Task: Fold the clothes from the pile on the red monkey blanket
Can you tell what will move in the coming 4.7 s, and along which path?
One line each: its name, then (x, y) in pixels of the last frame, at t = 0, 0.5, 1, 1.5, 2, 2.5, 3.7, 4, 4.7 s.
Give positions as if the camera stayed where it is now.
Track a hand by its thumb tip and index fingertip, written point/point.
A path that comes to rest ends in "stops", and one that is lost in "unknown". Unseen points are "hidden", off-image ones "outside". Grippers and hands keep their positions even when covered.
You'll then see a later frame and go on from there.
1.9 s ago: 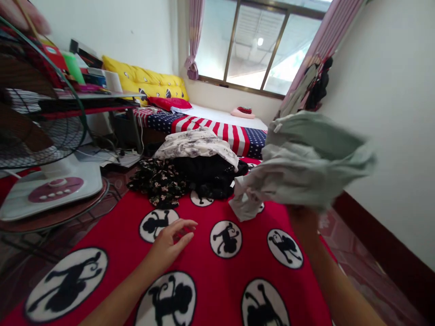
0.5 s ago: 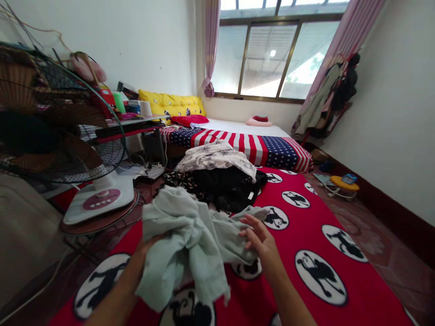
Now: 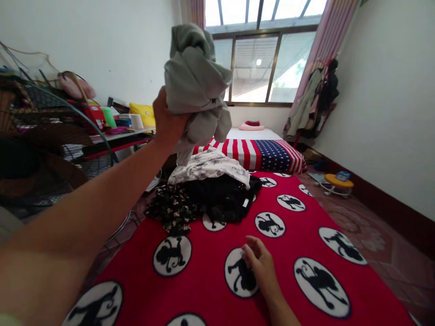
pale green garment: (197, 83) (231, 167) (238, 167) (234, 171) stops
black floral dress: (171, 208) (171, 208) (171, 208) (171, 208) (171, 208) (171, 208) (204, 227) (248, 244) (238, 247)
left hand: (195, 101)/(181, 89) (226, 181)/(234, 176) (231, 173)/(232, 162) (225, 203)/(230, 190) unknown
right hand: (244, 243)/(245, 239) (244, 243)/(242, 244) (245, 245)/(242, 246) (244, 245)/(242, 246) (245, 244)/(244, 244) (244, 242)/(244, 241) (257, 240)/(255, 238) (302, 245)/(284, 242) (265, 251)/(276, 236)

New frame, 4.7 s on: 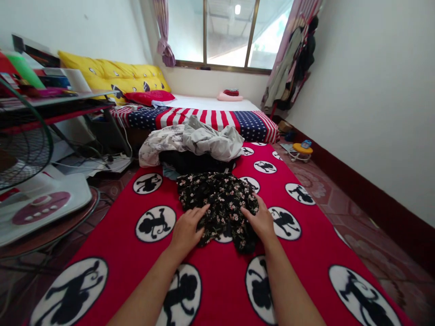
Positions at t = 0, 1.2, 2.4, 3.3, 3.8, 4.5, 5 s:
black floral dress: (219, 205) (212, 228) (214, 231) (238, 251) (233, 260) (267, 202) (255, 208)
left hand: (203, 226)/(210, 208) (192, 236)/(189, 205) (248, 289)/(257, 284) (179, 222)/(180, 215) (160, 266)/(172, 250) (218, 166)/(213, 146) (242, 224)/(241, 206)
right hand: (243, 207)/(253, 194) (228, 205)/(231, 205) (240, 233)/(239, 228) (337, 243)/(337, 235) (312, 296)/(297, 254) (345, 212)/(360, 200) (249, 272)/(235, 250)

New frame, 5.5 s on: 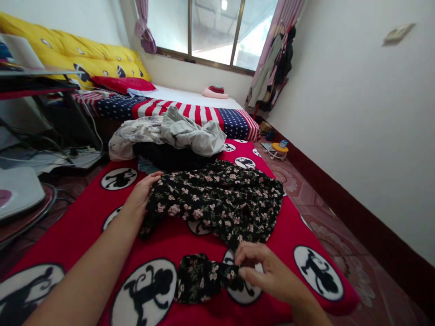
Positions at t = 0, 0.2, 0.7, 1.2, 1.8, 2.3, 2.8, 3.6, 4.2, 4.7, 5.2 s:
black floral dress: (224, 201) (219, 201) (218, 197) (215, 194) (216, 192) (182, 227) (165, 245) (162, 253) (165, 261) (151, 260) (186, 233)
left hand: (162, 179)/(163, 177) (153, 186)/(150, 182) (200, 233)/(208, 221) (198, 222)/(204, 207) (197, 197)/(194, 206) (120, 202)/(124, 213) (136, 195)/(137, 191) (122, 205)/(121, 205) (157, 213)/(163, 206) unknown
right hand: (240, 269)/(238, 269) (240, 251)/(233, 237) (225, 227)/(222, 225) (232, 199)/(231, 202) (228, 210)/(224, 209) (183, 272)/(178, 259) (220, 203)/(229, 189) (221, 237)/(212, 240) (225, 247)/(220, 230) (224, 234)/(225, 226) (268, 221)/(265, 220)

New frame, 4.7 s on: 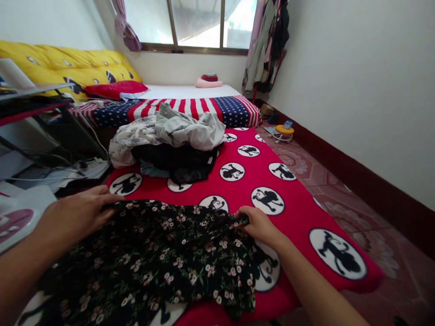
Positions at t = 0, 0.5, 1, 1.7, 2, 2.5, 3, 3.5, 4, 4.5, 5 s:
black floral dress: (167, 258) (199, 228) (205, 218) (214, 209) (215, 206) (205, 222) (196, 239) (194, 236) (193, 241) (188, 227) (194, 229)
right hand: (235, 226)/(235, 218) (278, 209)/(275, 209) (264, 203)/(262, 194) (270, 172)/(270, 175) (266, 173)/(271, 176) (267, 172)/(271, 175) (269, 185)/(273, 178) (243, 295)/(240, 290) (334, 267)/(322, 256) (298, 211)/(299, 205) (284, 199)/(282, 198)

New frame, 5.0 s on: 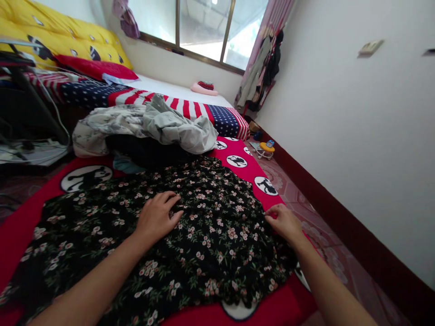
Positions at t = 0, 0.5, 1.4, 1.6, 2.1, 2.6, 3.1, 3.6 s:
black floral dress: (170, 241) (166, 243) (183, 235) (183, 235) (183, 235) (187, 230) (184, 237) (188, 233)
left hand: (182, 208)/(181, 198) (190, 211)/(183, 188) (196, 202)/(189, 182) (196, 202)/(189, 183) (67, 243)/(67, 216) outside outside (74, 200)/(73, 185)
right hand: (267, 213)/(265, 212) (224, 172)/(228, 171) (217, 179)/(221, 166) (220, 189)/(224, 178) stops

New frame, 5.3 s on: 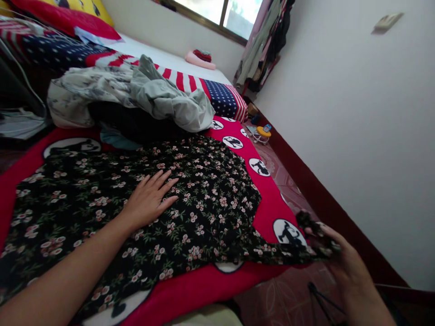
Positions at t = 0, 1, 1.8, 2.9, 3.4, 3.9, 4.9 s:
black floral dress: (146, 217) (146, 209) (145, 194) (171, 189) (170, 184) (174, 180) (179, 182)
left hand: (176, 197)/(178, 180) (164, 183)/(165, 165) (192, 233)/(189, 235) (89, 277)/(111, 247) outside (37, 208)/(22, 194) (11, 256)/outside
right hand: (315, 228)/(310, 225) (253, 186)/(255, 187) (258, 189)/(263, 190) (192, 184)/(195, 175) (213, 156)/(217, 159) (219, 176)/(222, 169) (250, 207)/(249, 201)

